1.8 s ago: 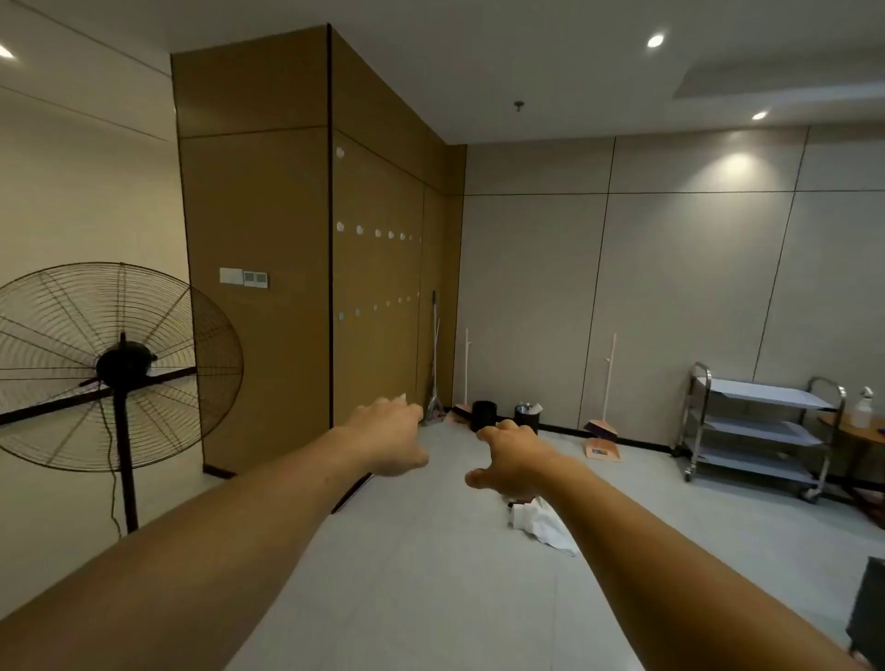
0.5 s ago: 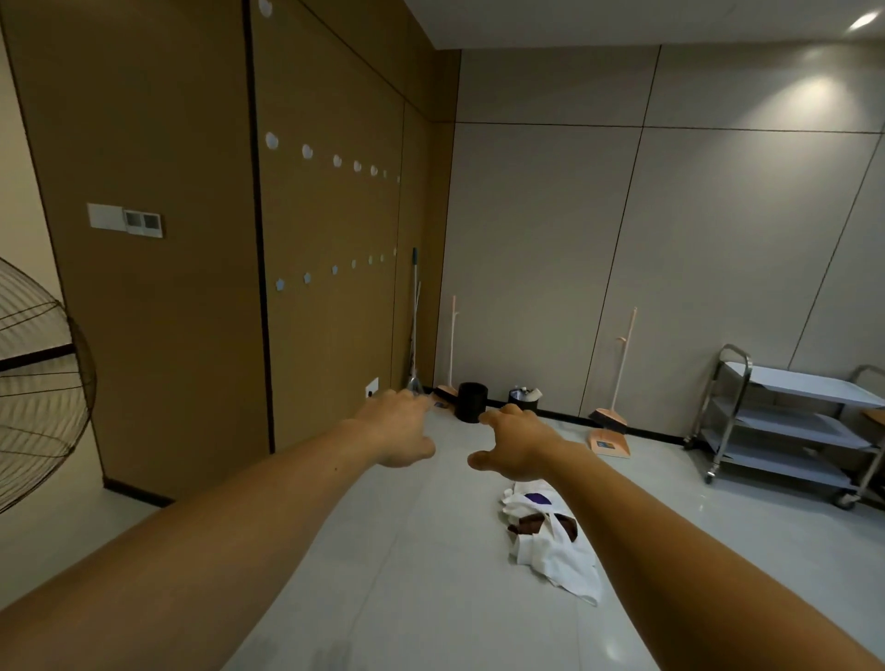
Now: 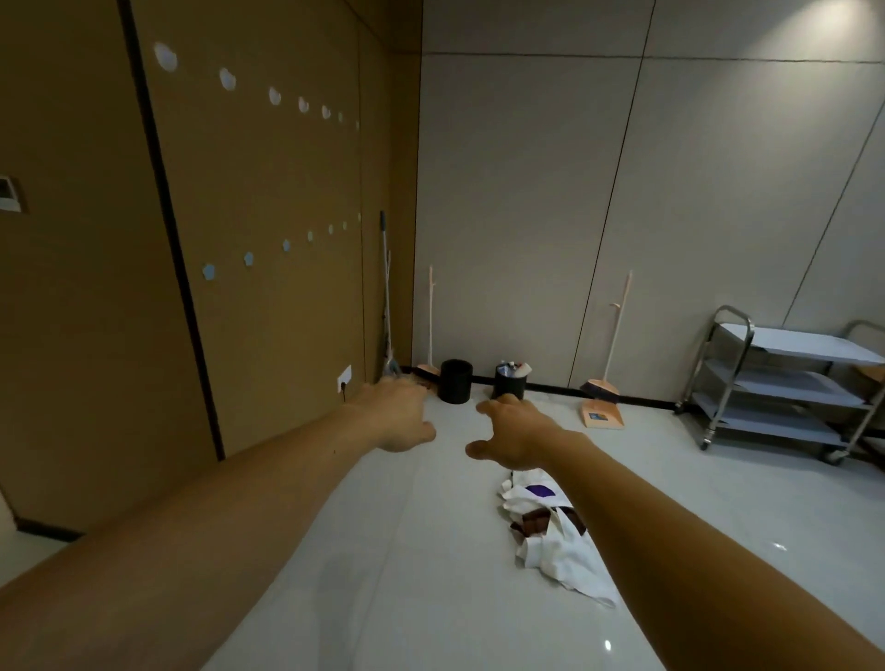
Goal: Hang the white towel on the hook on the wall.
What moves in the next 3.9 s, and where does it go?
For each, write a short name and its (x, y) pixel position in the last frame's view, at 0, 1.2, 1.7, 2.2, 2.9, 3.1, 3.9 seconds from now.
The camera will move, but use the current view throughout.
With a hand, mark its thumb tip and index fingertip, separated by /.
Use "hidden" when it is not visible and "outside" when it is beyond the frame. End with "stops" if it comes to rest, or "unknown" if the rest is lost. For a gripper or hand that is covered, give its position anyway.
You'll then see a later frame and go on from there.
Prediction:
white towel: (545, 546) (545, 546) (545, 546) (545, 546) (544, 548) (544, 549) (559, 381)
left hand: (433, 425)/(423, 401) (464, 323)/(461, 319) (518, 348)/(517, 346) (552, 408)/(551, 410) (545, 494)/(541, 495) (543, 495)/(540, 497) (561, 359)/(557, 361)
right hand: (464, 450)/(476, 405) (472, 337)/(484, 328) (528, 356)/(540, 354) (559, 414)/(569, 419) (560, 512)/(571, 517) (564, 517)/(566, 521) (564, 346)/(571, 357)

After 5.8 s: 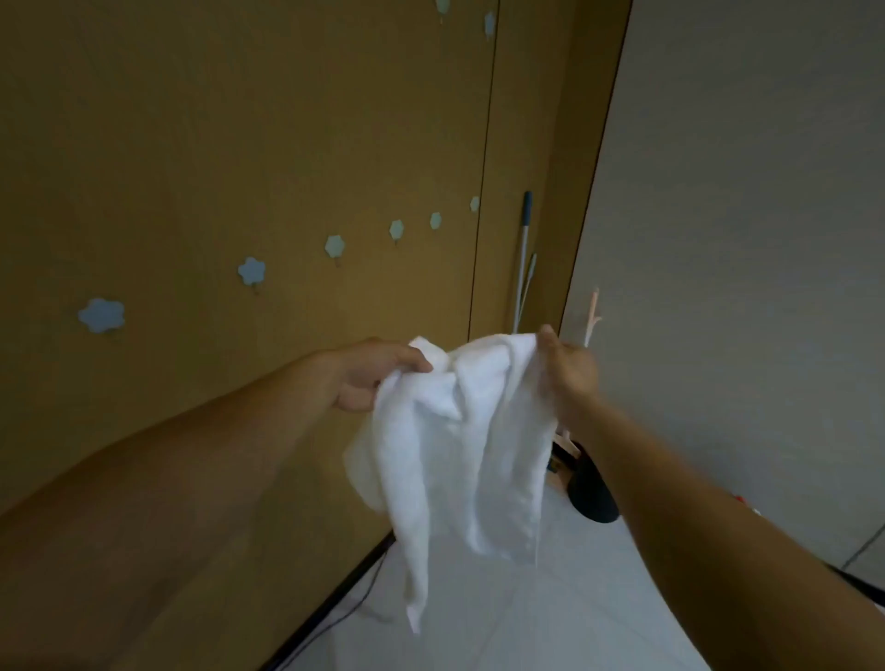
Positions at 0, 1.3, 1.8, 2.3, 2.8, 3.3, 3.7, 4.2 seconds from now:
white towel: (456, 443) hidden (273, 538) (251, 510) (165, 535) (10, 553) outside outside

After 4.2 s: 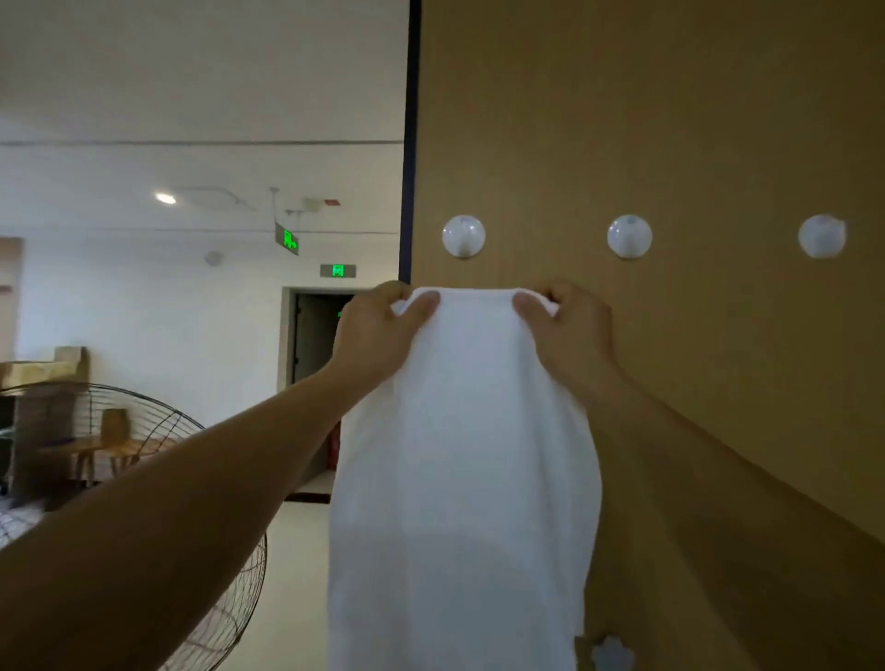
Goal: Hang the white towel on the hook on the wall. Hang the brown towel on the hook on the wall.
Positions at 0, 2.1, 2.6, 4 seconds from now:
white towel: (467, 484) (439, 404) (446, 412) hidden
left hand: (431, 288)/(420, 308) (466, 299)/(444, 294) (481, 422)/(430, 378) unknown
right hand: (521, 292)/(521, 304) (484, 320)/(491, 295) (495, 417)/(511, 386) unknown

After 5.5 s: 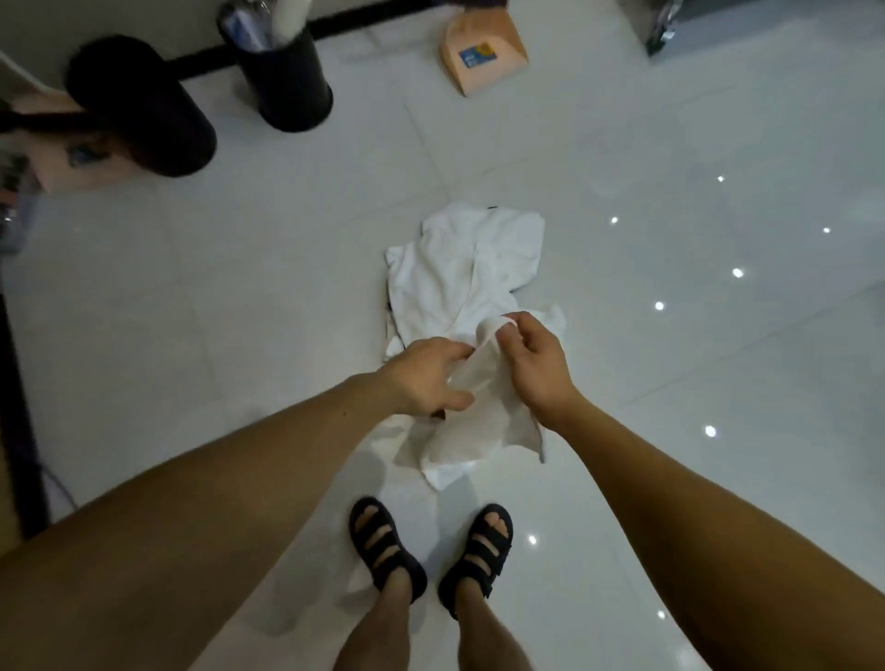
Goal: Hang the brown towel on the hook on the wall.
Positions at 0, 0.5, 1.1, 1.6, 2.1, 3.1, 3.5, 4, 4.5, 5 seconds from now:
white towel: (484, 408) (10, 159) hidden hidden hidden hidden hidden hidden hidden hidden
right hand: (502, 328)/(490, 335) (261, 96)/(318, 92) unknown

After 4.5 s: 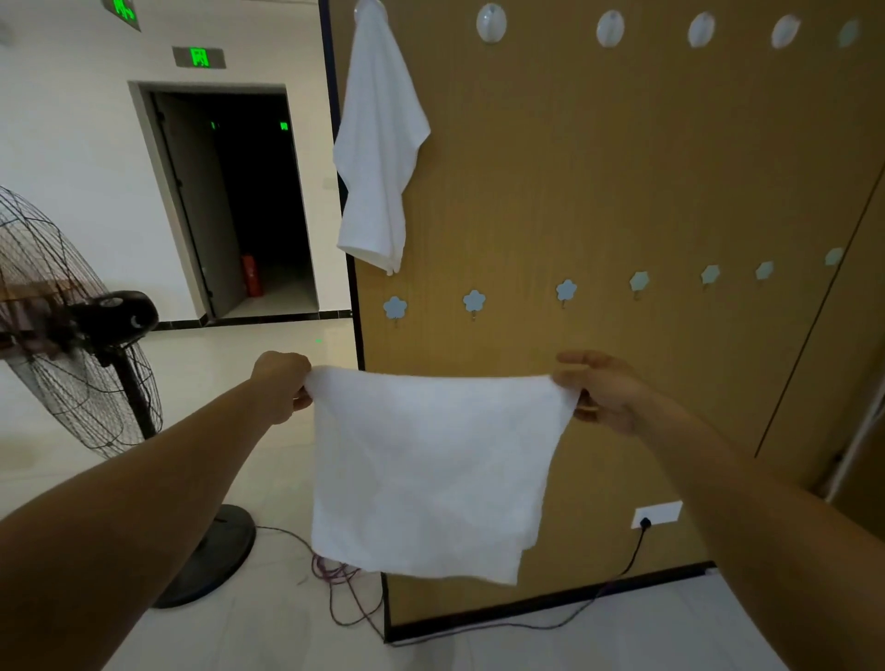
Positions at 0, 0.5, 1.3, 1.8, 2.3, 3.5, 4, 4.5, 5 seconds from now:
white towel: (434, 470) (424, 451) (445, 455) (411, 426) (389, 384) (403, 391) stops
left hand: (310, 369)/(313, 366) (318, 342)/(318, 337) (313, 376)/(302, 368) (295, 357)/(299, 351) (295, 322)/(284, 331) (378, 342)/(372, 356) (397, 356)/(391, 336) (410, 366)/(405, 359) (406, 392)/(386, 389)
right hand: (553, 378)/(555, 360) (529, 382)/(526, 366) (539, 344)/(528, 359) (492, 318)/(490, 319) (473, 320)/(483, 322) (411, 328)/(418, 336) (406, 351)/(403, 341) (407, 363)/(402, 358) (397, 388)/(411, 385)

